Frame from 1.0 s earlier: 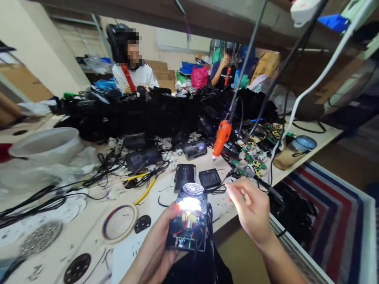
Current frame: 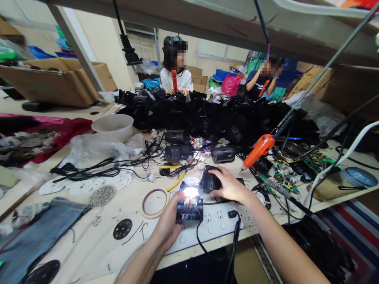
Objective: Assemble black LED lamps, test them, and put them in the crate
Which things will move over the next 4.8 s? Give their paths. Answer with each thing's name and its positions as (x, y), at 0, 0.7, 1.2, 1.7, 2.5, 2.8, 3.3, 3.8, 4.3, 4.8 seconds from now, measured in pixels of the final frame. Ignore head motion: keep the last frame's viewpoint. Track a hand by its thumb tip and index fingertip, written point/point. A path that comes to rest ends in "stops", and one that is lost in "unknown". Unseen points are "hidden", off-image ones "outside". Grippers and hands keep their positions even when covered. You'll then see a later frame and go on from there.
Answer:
black LED lamp body with cord: (190, 202) (186, 201) (186, 201) (186, 199) (186, 198) (186, 198) (189, 201) (189, 201) (178, 199) (178, 193)
left hand: (185, 193)/(189, 193) (182, 192)/(187, 191) (182, 191)/(187, 191) (182, 187)/(188, 188) (180, 187)/(189, 188) (180, 185)/(188, 189) (181, 180)/(193, 184) (181, 181)/(193, 184) (169, 189)/(179, 189) (187, 207)/(174, 188)
right hand: (211, 196)/(209, 172) (211, 193)/(208, 172) (210, 193)/(208, 172) (211, 193)/(208, 172) (211, 193)/(208, 172) (211, 193)/(209, 172) (207, 197)/(208, 169) (206, 199)/(207, 171) (202, 209)/(203, 201) (206, 223)/(200, 220)

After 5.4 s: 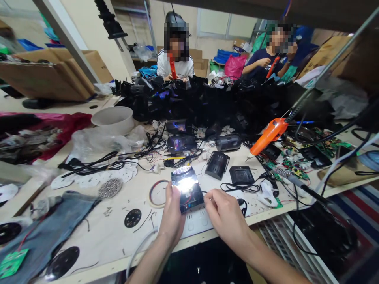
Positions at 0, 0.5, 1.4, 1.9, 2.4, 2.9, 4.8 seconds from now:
black LED lamp body with cord: (187, 190) (188, 187) (190, 185) (191, 186) (195, 186) (197, 194) (202, 191)
black lamp housing cover: (217, 165) (217, 165) (217, 165) (215, 164) (211, 167) (199, 184) (203, 183)
left hand: (178, 184)/(181, 180) (183, 184)/(178, 178) (179, 176)/(187, 176) (178, 176)/(190, 174) (181, 174)/(196, 172) (183, 174)/(197, 173) (207, 179)/(207, 175)
right hand: (210, 197)/(207, 206) (203, 193)/(203, 200) (208, 204)/(198, 198) (215, 180)/(214, 155) (214, 185)/(212, 154) (204, 209)/(196, 172) (205, 204)/(199, 174)

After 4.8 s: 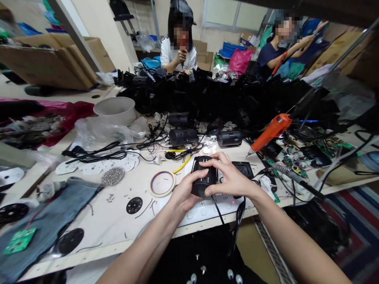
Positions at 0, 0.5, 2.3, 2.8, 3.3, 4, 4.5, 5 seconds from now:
black LED lamp body with cord: (203, 183) (207, 188) (260, 243) (260, 244) (274, 248) (208, 176) (207, 173) (210, 173)
black lamp housing cover: (204, 175) (210, 182) (270, 244) (271, 245) (290, 249) (209, 172) (208, 169) (211, 169)
orange electric screwdriver: (271, 133) (271, 133) (271, 133) (271, 133) (271, 133) (268, 131) (253, 142) (264, 156)
left hand: (207, 172)/(208, 168) (214, 193)/(208, 168) unknown
right hand: (204, 195)/(200, 166) (209, 173)/(205, 165) (265, 245)/(266, 244) (265, 247)/(269, 246) (295, 253)/(284, 233) (254, 135)/(265, 128) (275, 137)/(237, 133) (303, 162)/(239, 149)

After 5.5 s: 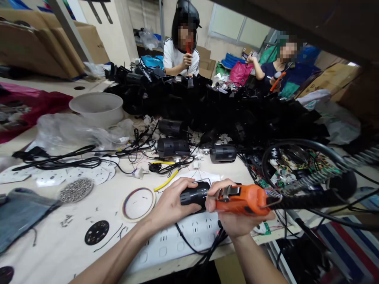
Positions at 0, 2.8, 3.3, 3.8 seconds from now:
orange electric screwdriver: (240, 200) (223, 217) (214, 218) (255, 160)
left hand: (198, 206)/(197, 189) (193, 216)/(196, 181) (194, 215)/(196, 181) (197, 215)/(196, 177)
right hand: (271, 211)/(211, 194) (261, 223)/(193, 208) (254, 222)/(193, 218) (270, 157)/(251, 155)

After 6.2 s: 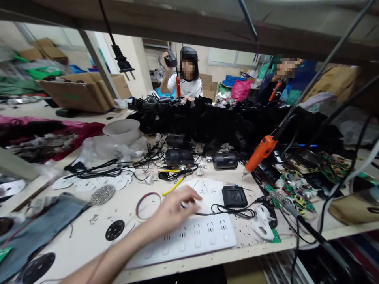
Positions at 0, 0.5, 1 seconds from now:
closed black cylindrical lamp: (179, 158) (182, 158) (150, 167)
left hand: (198, 203)/(202, 204) (175, 166)/(181, 151) (130, 158)/(146, 163)

